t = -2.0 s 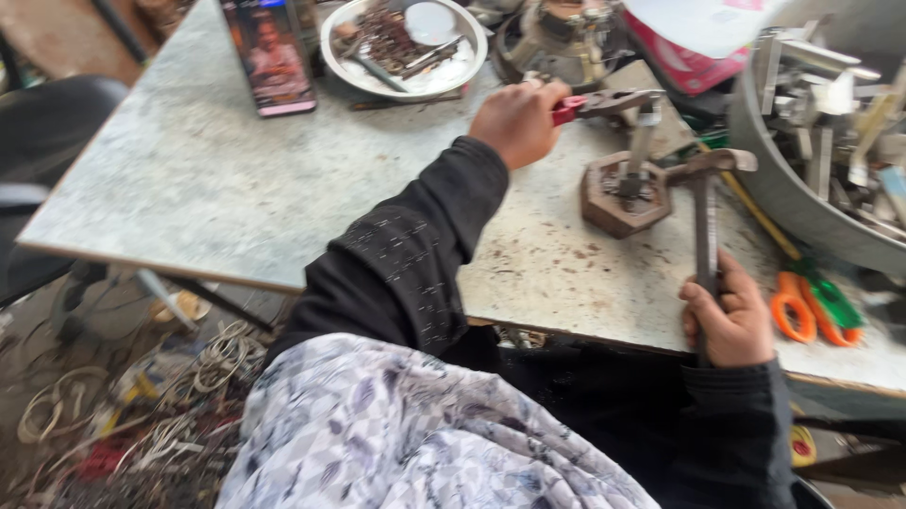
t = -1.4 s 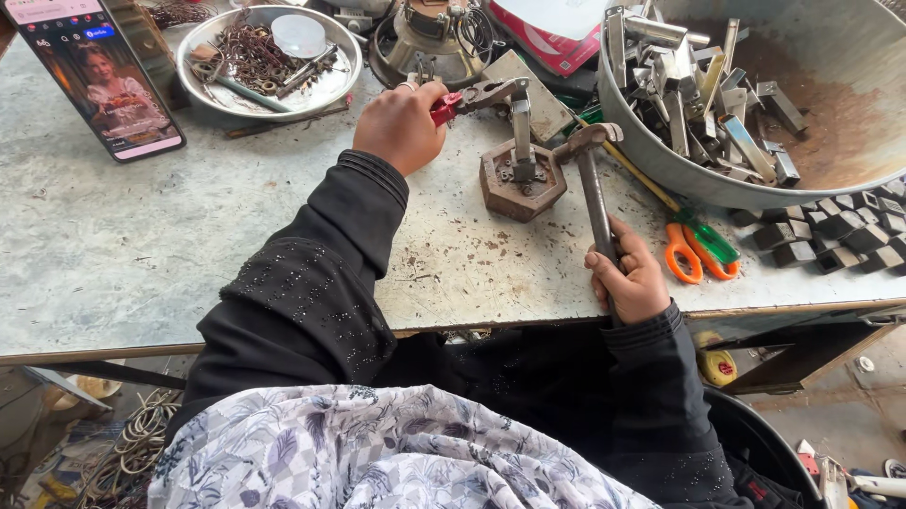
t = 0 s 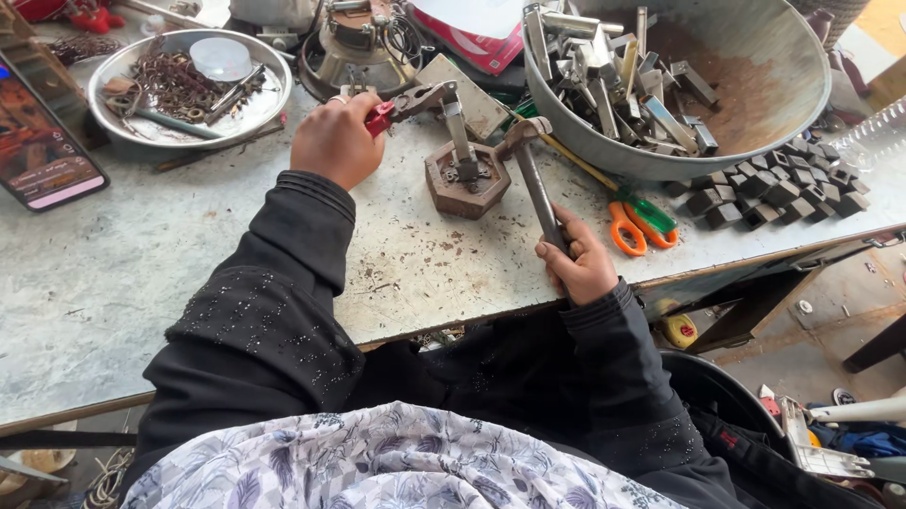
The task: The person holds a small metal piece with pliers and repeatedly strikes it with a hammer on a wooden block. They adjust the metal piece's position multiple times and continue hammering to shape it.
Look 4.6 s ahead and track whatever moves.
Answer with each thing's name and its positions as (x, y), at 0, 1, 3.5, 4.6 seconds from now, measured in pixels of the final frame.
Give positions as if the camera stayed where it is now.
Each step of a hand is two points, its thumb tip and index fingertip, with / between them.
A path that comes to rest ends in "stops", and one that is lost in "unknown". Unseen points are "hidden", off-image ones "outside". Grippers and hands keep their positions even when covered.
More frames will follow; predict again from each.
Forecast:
red-handled pliers: (395, 109) (390, 115) (324, 123) (391, 123)
claw hammer: (539, 195) (496, 246) (498, 228) (513, 234)
metal channel piece with dark end cap: (459, 137) (457, 140) (383, 147) (456, 146)
left hand: (378, 129)/(375, 101) (377, 136)/(376, 102) (326, 145)/(326, 145) (377, 139)/(371, 110)
right hand: (540, 249)/(548, 204) (511, 295)/(516, 233) (509, 292)/(511, 238) (516, 292)/(522, 241)

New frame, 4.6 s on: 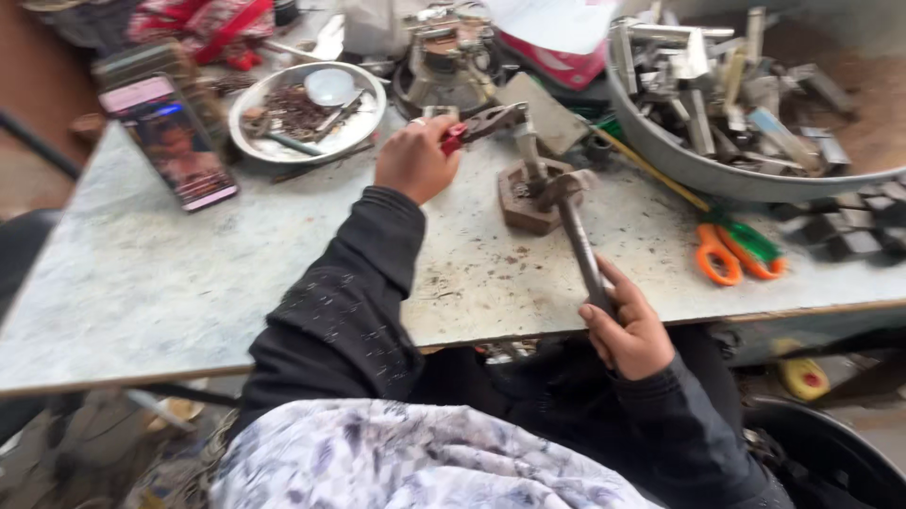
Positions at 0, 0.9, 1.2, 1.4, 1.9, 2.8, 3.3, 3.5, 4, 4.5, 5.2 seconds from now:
red-handled pliers: (467, 131) (472, 138) (472, 140) (475, 142) (467, 153) (459, 164) (456, 133) (453, 133) (447, 123) (441, 130) (436, 132)
claw hammer: (582, 247) (710, 196) (716, 172) (579, 206) (579, 207) (580, 212) (634, 225) (641, 197) (652, 142) (853, 129) (594, 216)
metal channel piece with dark end cap: (529, 156) (530, 167) (526, 171) (533, 171) (525, 180) (514, 191) (519, 154) (516, 155) (515, 141) (512, 146) (508, 148)
left hand: (452, 147)/(449, 120) (453, 140)/(460, 109) (453, 138)/(462, 107) (461, 137)/(468, 105) (454, 144)/(468, 111) (443, 148)/(450, 122) (440, 147)/(441, 127) (435, 146)/(436, 125) (423, 139)/(433, 115) (417, 141)/(424, 111) (420, 140)/(423, 103)
right hand: (580, 308)/(591, 256) (639, 249)/(678, 192) (690, 254)/(707, 190) (608, 256)/(612, 206) (600, 273)/(612, 212) (605, 279)/(598, 229) (638, 286)/(649, 238) (669, 278)/(687, 222) (675, 251)/(702, 190) (787, 214)/(747, 220) (639, 264)/(631, 209)

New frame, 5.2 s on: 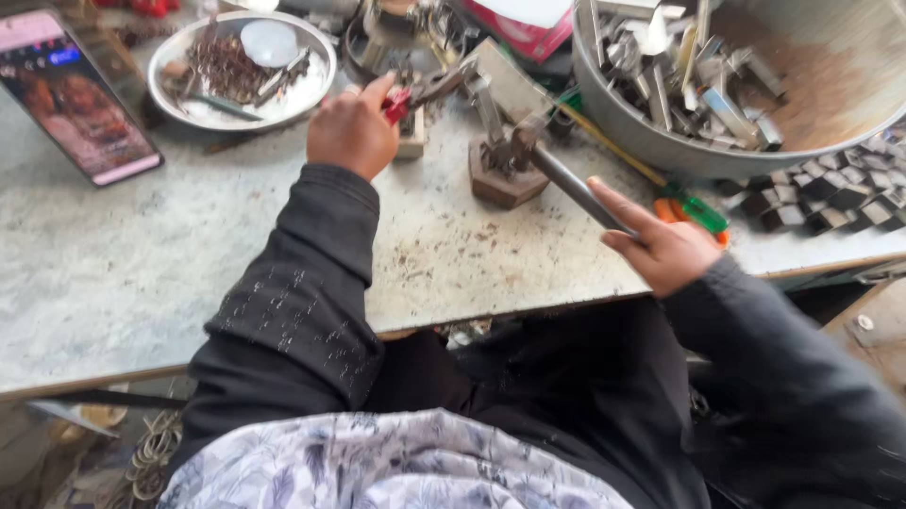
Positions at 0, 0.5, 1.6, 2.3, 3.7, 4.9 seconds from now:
red-handled pliers: (411, 99) (414, 116) (469, 135) (456, 140) (407, 125) (430, 137)
claw hammer: (578, 192) (603, 162) (676, 225) stops
metal channel piece with dark end cap: (490, 119) hidden (574, 121) (572, 122) (506, 132) (510, 132)
left hand: (392, 107)/(395, 65) (384, 98)/(391, 76) (446, 149)/(441, 91) (444, 157)/(433, 76) (388, 126)/(379, 60) (409, 138)/(391, 79)
right hand: (623, 241)/(615, 185) (625, 241)/(626, 186) (695, 217)/(698, 192) (588, 153)/(599, 111) (546, 139)/(539, 117) (538, 144)/(527, 130)

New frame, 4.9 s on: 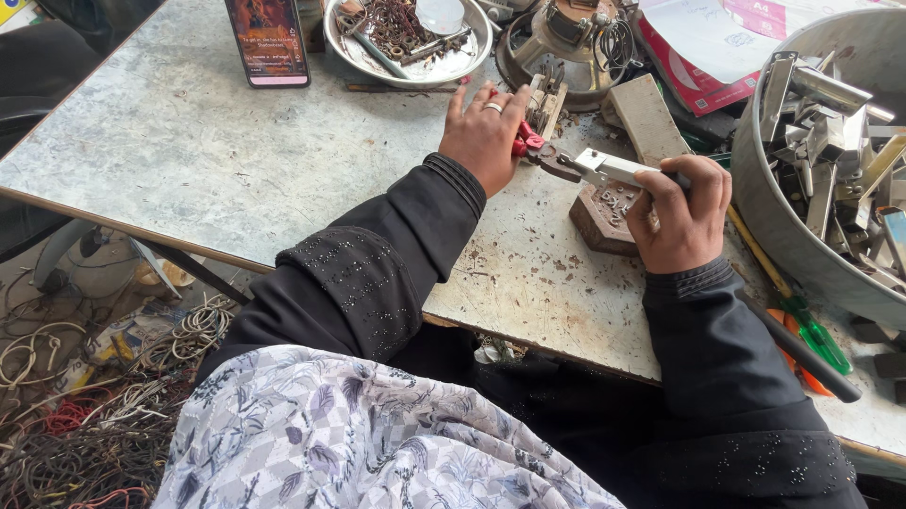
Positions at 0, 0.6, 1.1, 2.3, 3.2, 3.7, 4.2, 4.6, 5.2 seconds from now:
red-handled pliers: (538, 150) (541, 162) (535, 169) (534, 164) (535, 162) (545, 173) (544, 184) (552, 188) (565, 175)
metal channel piece with dark end cap: (626, 173) (632, 178) (618, 191) (612, 200) (614, 192) (629, 192) (616, 196) (614, 192) (615, 184)
left hand: (517, 144)/(523, 82) (529, 164)/(520, 131) (522, 163)/(512, 140) (521, 163)/(515, 130) (520, 159)/(504, 141) (531, 173)/(517, 157) (528, 189)/(517, 167) (537, 187)/(527, 162) (545, 187)/(538, 148)
right hand: (647, 195)/(643, 177) (650, 197)/(661, 161) (619, 206)/(644, 190) (611, 223)/(627, 208) (615, 210)/(635, 198) (622, 217)/(638, 186) (588, 230)/(617, 175) (587, 206)/(608, 162) (605, 199)/(621, 162)

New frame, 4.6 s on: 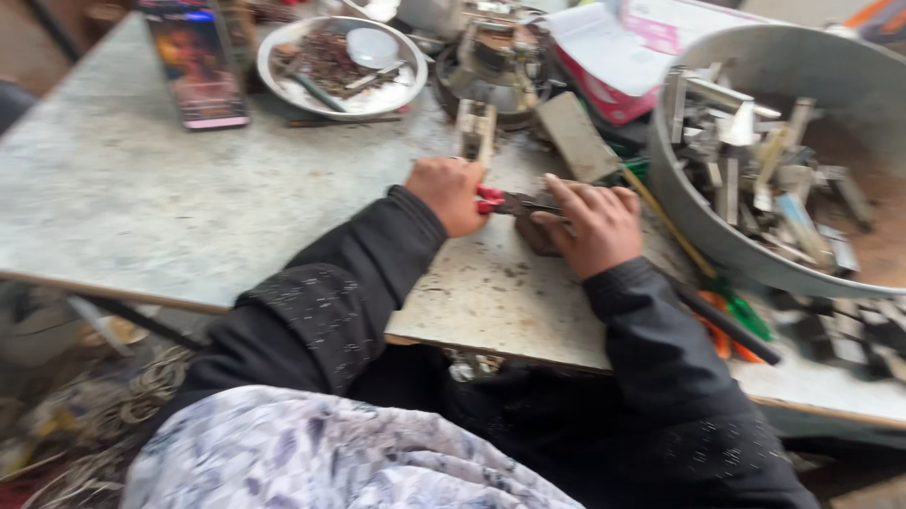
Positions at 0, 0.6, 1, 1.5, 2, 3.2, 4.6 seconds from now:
red-handled pliers: (501, 202) (512, 190) (502, 192) (494, 184) (484, 184) (480, 182) (484, 175)
claw hammer: (695, 301) (695, 301) (695, 301) (695, 301) (629, 295) (678, 308) (616, 241)
metal channel piece with dark end cap: (555, 202) (558, 194) (554, 191) (566, 188) (560, 185) (555, 185) (553, 186)
left hand: (488, 203)/(476, 180) (495, 202)/(485, 166) (478, 203)/(470, 172) (472, 194)/(459, 171) (467, 193)/(460, 168) (463, 193)/(450, 171) (458, 152)/(460, 152)
right hand: (534, 217)/(548, 175) (550, 210)/(560, 174) (552, 211)/(562, 172) (659, 259)/(673, 243) (671, 294)/(684, 269) (674, 301)/(687, 279) (641, 290)/(646, 260)

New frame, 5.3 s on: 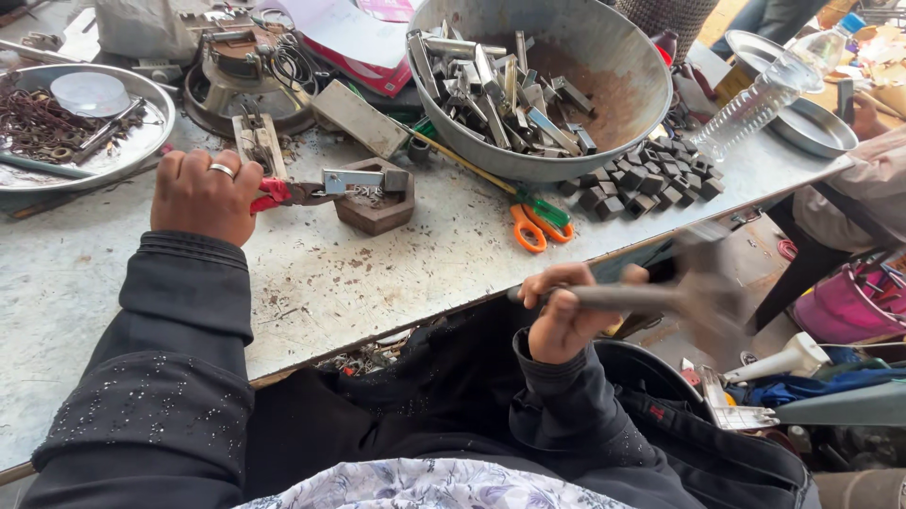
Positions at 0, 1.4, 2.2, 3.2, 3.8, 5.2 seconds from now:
red-handled pliers: (286, 192) (291, 194) (287, 192) (285, 191) (290, 186) (383, 364)
claw hammer: (637, 298) (514, 156) (599, 117) (490, 180) (474, 219) (495, 243)
metal channel piece with dark end cap: (364, 181) (364, 181) (358, 182) (356, 179) (363, 144) (479, 341)
left hand: (242, 180)/(244, 181) (247, 175)/(251, 175) (245, 170)/(249, 173) (241, 171)/(245, 174) (273, 194)/(256, 187) (357, 371)/(347, 357)
right hand: (566, 287)/(635, 257) (495, 223)/(506, 200) (571, 182)/(578, 172) (513, 237)/(508, 192) (498, 245)/(490, 219) (489, 366)/(487, 320)

